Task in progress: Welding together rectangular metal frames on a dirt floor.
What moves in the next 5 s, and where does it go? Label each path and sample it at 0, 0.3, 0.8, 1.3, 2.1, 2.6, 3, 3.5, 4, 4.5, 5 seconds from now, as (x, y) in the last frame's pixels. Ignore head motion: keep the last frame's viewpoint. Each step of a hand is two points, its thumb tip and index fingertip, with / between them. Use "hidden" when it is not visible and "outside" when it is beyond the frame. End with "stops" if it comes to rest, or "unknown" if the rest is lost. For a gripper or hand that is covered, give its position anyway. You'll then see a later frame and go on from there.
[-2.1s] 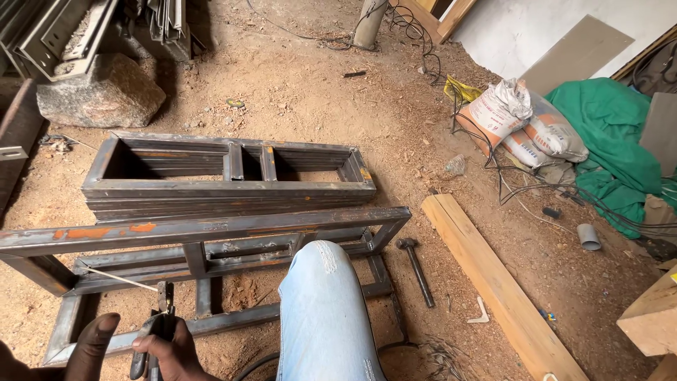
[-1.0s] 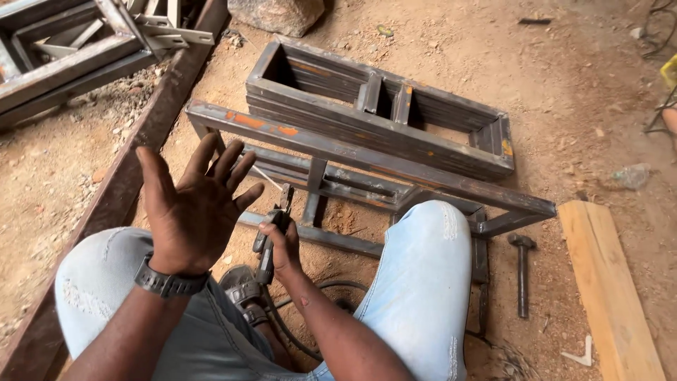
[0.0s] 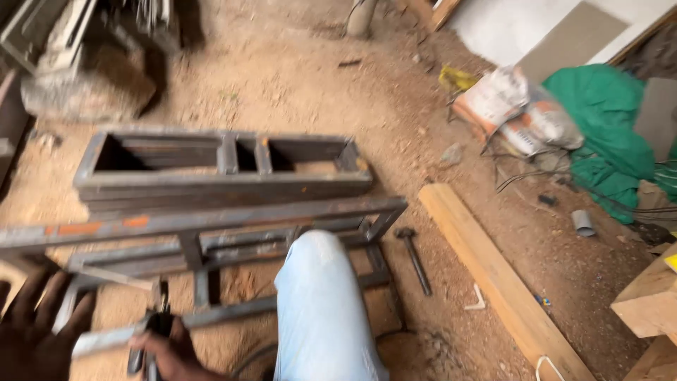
welding electrode holder with rod: (157, 326) (152, 311) (152, 311) (153, 310) (164, 298) (164, 301) (166, 311) (156, 310) (149, 314) (158, 313) (166, 311)
left hand: outside outside/(1, 278) outside outside outside outside outside outside outside outside outside
right hand: (136, 338)/(149, 319) (130, 323)/(146, 311) (138, 317)/(138, 319) (132, 322)/(142, 309) (141, 307)/(160, 291) (139, 309)/(163, 288) (147, 315)/(161, 304) (134, 325)/(149, 307) (124, 330)/(144, 312) (135, 319)/(146, 304) (158, 299)/(160, 300)

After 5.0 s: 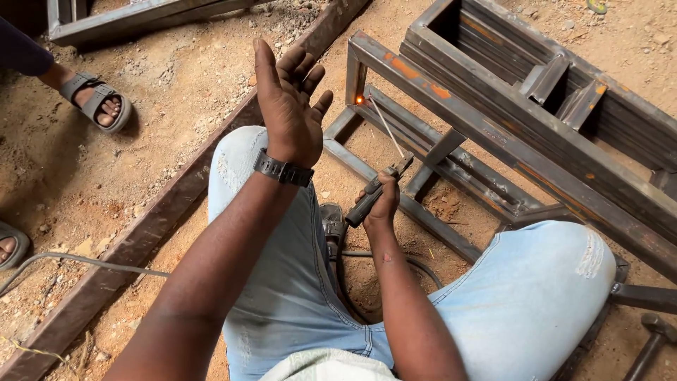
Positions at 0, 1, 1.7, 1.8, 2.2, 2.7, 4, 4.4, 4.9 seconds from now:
welding electrode holder with rod: (379, 187) (371, 194) (376, 188) (377, 187) (377, 183) (379, 183) (378, 175) stops
right hand: (383, 175)/(380, 176) (383, 178)/(369, 185) (378, 176)/(375, 179) (376, 178)/(373, 178) (375, 175)/(373, 177) (373, 174)/(377, 175) (365, 172)/(375, 172) stops

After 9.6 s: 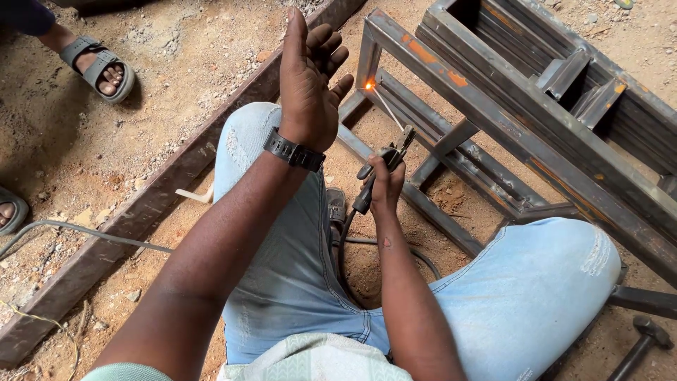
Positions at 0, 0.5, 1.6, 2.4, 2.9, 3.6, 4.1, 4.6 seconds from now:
welding electrode holder with rod: (387, 160) (383, 173) outside hidden hidden outside outside hidden
rectangular steel frame with two crossbars: (507, 161) (507, 161) (507, 161) (507, 161) (490, 182) (503, 182) (497, 199) (485, 198)
left hand: (291, 26)/(333, 30) (280, 16)/(320, 22) (393, 90)/(400, 96) (398, 167)/(407, 134) (394, 157)/(410, 130) (385, 153)/(384, 147) (376, 172)/(379, 165) (378, 168)/(383, 167)
right hand: (373, 156)/(384, 155) (370, 167)/(384, 167) outside outside (534, 277)/(555, 260) (545, 303)/(547, 290) (537, 310)/(532, 297) (518, 297)/(519, 288)

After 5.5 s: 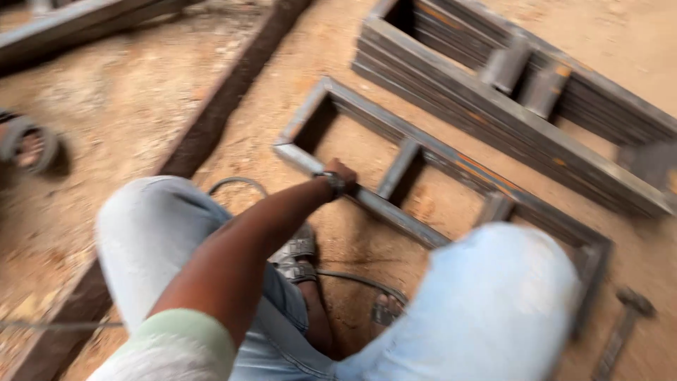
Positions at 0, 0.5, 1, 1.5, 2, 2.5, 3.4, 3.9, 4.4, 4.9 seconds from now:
left hand: (343, 187)/(341, 183) (360, 139)/(358, 112) unknown
right hand: (478, 334)/(485, 326) outside outside (600, 348)/outside (582, 334)/(673, 343) (583, 333)/(673, 337) (599, 330)/outside (599, 332)/outside (559, 260)/(617, 220) (452, 170)/(461, 116)

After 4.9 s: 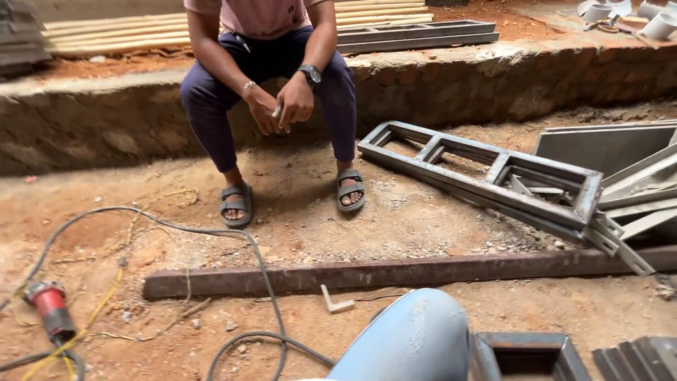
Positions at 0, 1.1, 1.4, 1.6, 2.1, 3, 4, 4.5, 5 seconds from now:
left hand: (278, 209)/(276, 200) (435, 314)/(444, 312) (488, 315)/(514, 293) (522, 284)/(550, 255) (447, 287)/(472, 271) (422, 283)/(454, 258) (421, 283)/(452, 258) stops
right hand: (553, 343)/(600, 312) outside outside outside outside outside outside outside outside

